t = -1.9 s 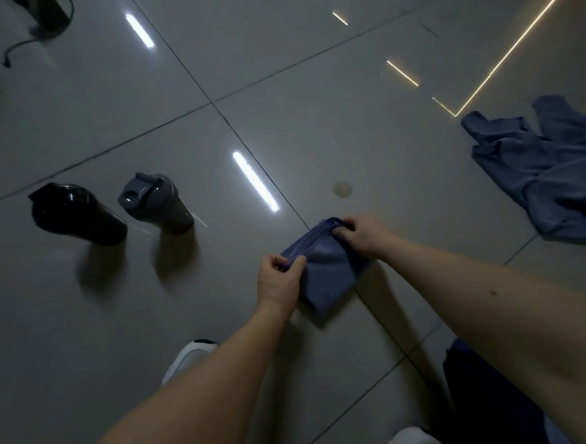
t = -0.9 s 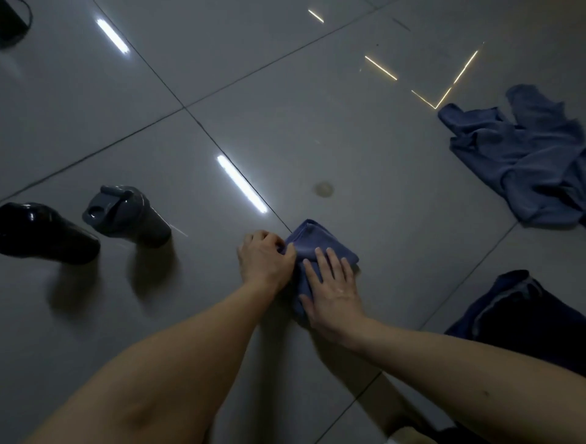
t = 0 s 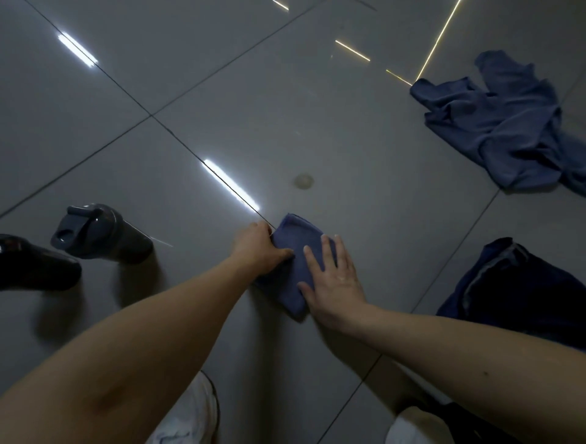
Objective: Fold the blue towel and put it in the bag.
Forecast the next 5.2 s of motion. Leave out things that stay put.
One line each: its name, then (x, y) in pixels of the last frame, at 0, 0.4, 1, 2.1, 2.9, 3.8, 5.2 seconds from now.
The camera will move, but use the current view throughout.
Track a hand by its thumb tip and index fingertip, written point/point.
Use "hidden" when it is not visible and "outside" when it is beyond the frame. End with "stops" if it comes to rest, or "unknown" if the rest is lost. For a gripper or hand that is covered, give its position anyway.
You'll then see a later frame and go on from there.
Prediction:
blue towel: (295, 265) (293, 264) (306, 249) (459, 289) (565, 322) outside (584, 367)
navy duffel bag: (517, 307) (517, 307) (517, 307) (517, 307) (517, 307) outside outside
left hand: (291, 251)/(269, 246) (289, 253)/(267, 247) (319, 249)/(305, 233) (442, 282)/(405, 275) outside/(568, 252) (553, 330)/(542, 305) (534, 400)/(524, 395)
right hand: (299, 279)/(310, 245) (307, 278)/(316, 239) (340, 243)/(335, 240) (489, 269)/(472, 254) outside outside outside

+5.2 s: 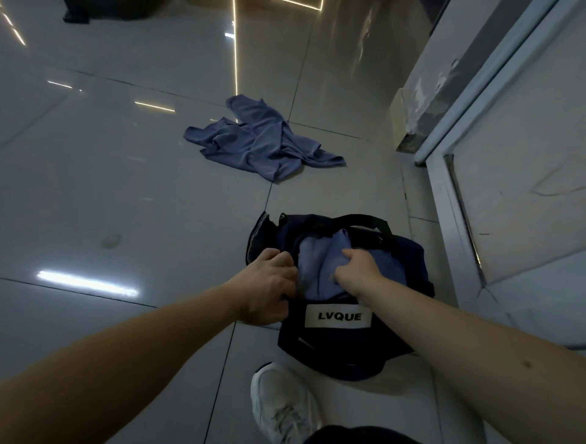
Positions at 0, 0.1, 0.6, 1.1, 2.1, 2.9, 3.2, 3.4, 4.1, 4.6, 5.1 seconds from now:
blue towel: (322, 265) (322, 263) (318, 265) (320, 267) (316, 266) (318, 269) (314, 274) (321, 279) (327, 271) stops
navy duffel bag: (339, 298) (340, 298) (340, 298) (339, 299) (338, 298) (336, 300) (333, 302) (335, 302) (342, 300) (337, 282) (337, 282)
left hand: (286, 300)/(284, 301) (289, 299)/(285, 299) (291, 303)/(287, 302) (297, 328)/(302, 309) (286, 310)/(290, 296) (303, 318)/(298, 309) (299, 317)/(292, 314) (301, 319)/(294, 315) (285, 281)/(291, 279) (219, 214)/(224, 208) (223, 196)/(225, 194)
right hand: (333, 274)/(346, 249) (330, 275)/(345, 253) (320, 290)/(333, 256) (342, 300)/(344, 297) (321, 291)/(302, 257) (324, 297)/(326, 253) (317, 301)/(317, 257) (340, 305)/(324, 258) (332, 254)/(325, 226) (260, 203)/(254, 178) (264, 185)/(265, 175)

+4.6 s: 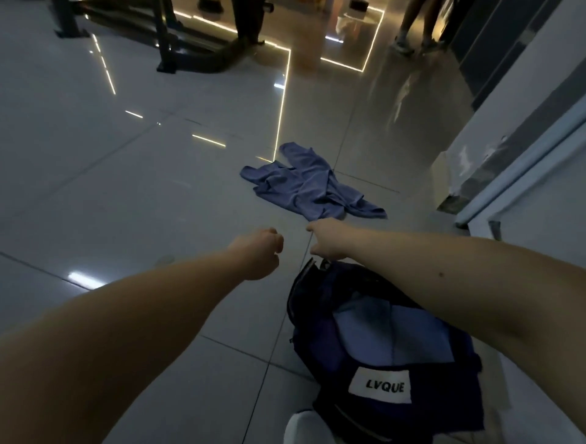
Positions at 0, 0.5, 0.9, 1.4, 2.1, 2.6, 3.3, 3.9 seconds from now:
blue towel: (296, 188) (296, 188) (290, 189) (284, 190) (252, 141) (217, 129) (159, 248) (112, 287)
blue towel: (333, 190) (333, 190) (333, 190) (315, 188) (272, 196) (232, 258) (270, 261) (270, 261)
left hand: (276, 253)/(279, 247) (270, 234)/(271, 232) (267, 231)/(265, 231) (270, 197)/(267, 196) (240, 83)/(245, 86) (185, 47)/(181, 71) (130, 182)/(116, 182) (31, 255)/(21, 254)
right hand: (312, 248)/(308, 223) (307, 228)/(308, 218) (304, 217)/(304, 219) (302, 187)/(300, 190) (270, 129)/(265, 129) (255, 31)/(238, 39) (167, 176)/(166, 178) (177, 167)/(164, 174)

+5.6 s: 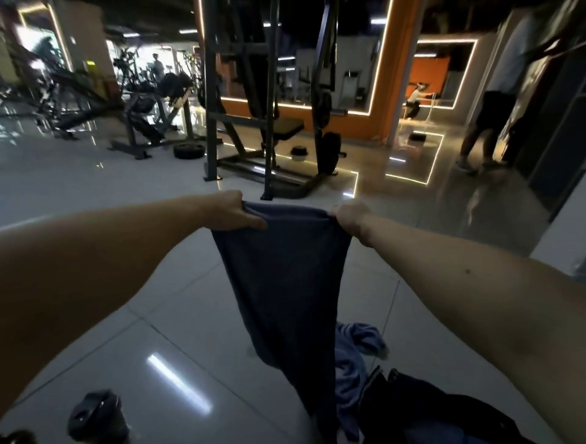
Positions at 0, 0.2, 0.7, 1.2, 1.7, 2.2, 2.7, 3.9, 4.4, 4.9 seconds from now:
blue towel: (288, 293) (276, 287) (243, 308) (250, 270) (251, 263) (255, 384) (263, 407) (270, 421) (264, 429) (262, 427)
left hand: (267, 223)/(246, 217) (245, 177)/(238, 187) (221, 234)/(210, 239) (200, 159)/(204, 162) (211, 224)/(211, 227) (212, 399)/(213, 399) (216, 372)/(213, 374) (223, 431)/(233, 421) (239, 416)/(240, 406) (204, 419)/(217, 412)
right hand: (330, 210)/(328, 219) (330, 192)/(328, 193) (317, 233)/(313, 230) (307, 175)/(307, 167) (325, 226)/(323, 217) (339, 368)/(337, 369) (300, 349)/(304, 347) (304, 397)/(308, 396) (303, 412)/(307, 410) (303, 404)/(305, 401)

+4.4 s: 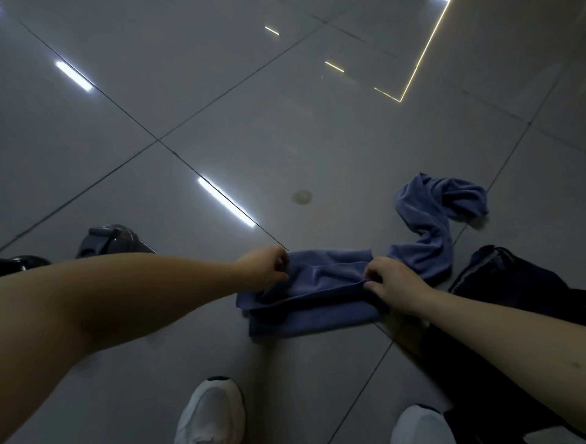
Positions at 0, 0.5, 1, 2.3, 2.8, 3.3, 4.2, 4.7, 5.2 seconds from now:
blue towel: (313, 293) (312, 294) (313, 292) (314, 293) (313, 289) (297, 232) (349, 236) (345, 226) (338, 227)
left hand: (284, 276)/(284, 264) (242, 275)/(257, 272) (261, 319)/(261, 305) (257, 265)/(253, 271) (253, 264)/(252, 269) (219, 168)/(219, 175) (254, 159)/(249, 165) (241, 155)/(244, 150) (234, 133)/(247, 137)
right hand: (364, 284)/(369, 284) (365, 276)/(369, 273) (362, 282)/(365, 279) (362, 264)/(366, 264) (353, 244)/(355, 248) (414, 176)/(418, 179) (496, 146)/(492, 159) (493, 160)/(485, 166) (483, 159)/(467, 149)

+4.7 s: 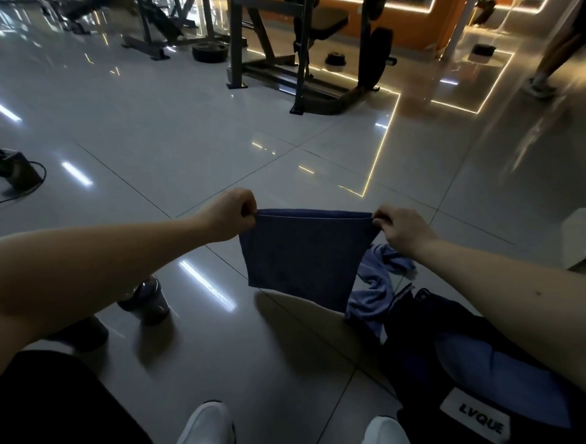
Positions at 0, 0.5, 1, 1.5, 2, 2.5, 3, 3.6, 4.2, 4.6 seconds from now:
blue towel: (307, 256) (303, 258) (298, 243) (301, 255) (302, 249) (297, 240) (294, 248) (289, 219) (280, 308) (279, 322)
left hand: (250, 217)/(251, 215) (247, 207)/(252, 209) (254, 206)/(253, 203) (247, 221)/(248, 215) (255, 215)/(247, 214) (252, 204)/(243, 201) (242, 211)/(237, 213) (239, 185)/(233, 189) (227, 347)/(227, 347) (224, 382)/(239, 377)
right hand: (377, 220)/(376, 223) (373, 220)/(367, 216) (373, 213)/(366, 214) (366, 214)/(365, 218) (373, 209)/(372, 210) (375, 219)/(367, 211) (360, 215)/(357, 220) (352, 203)/(354, 204) (333, 333)/(336, 335) (334, 371)/(337, 371)

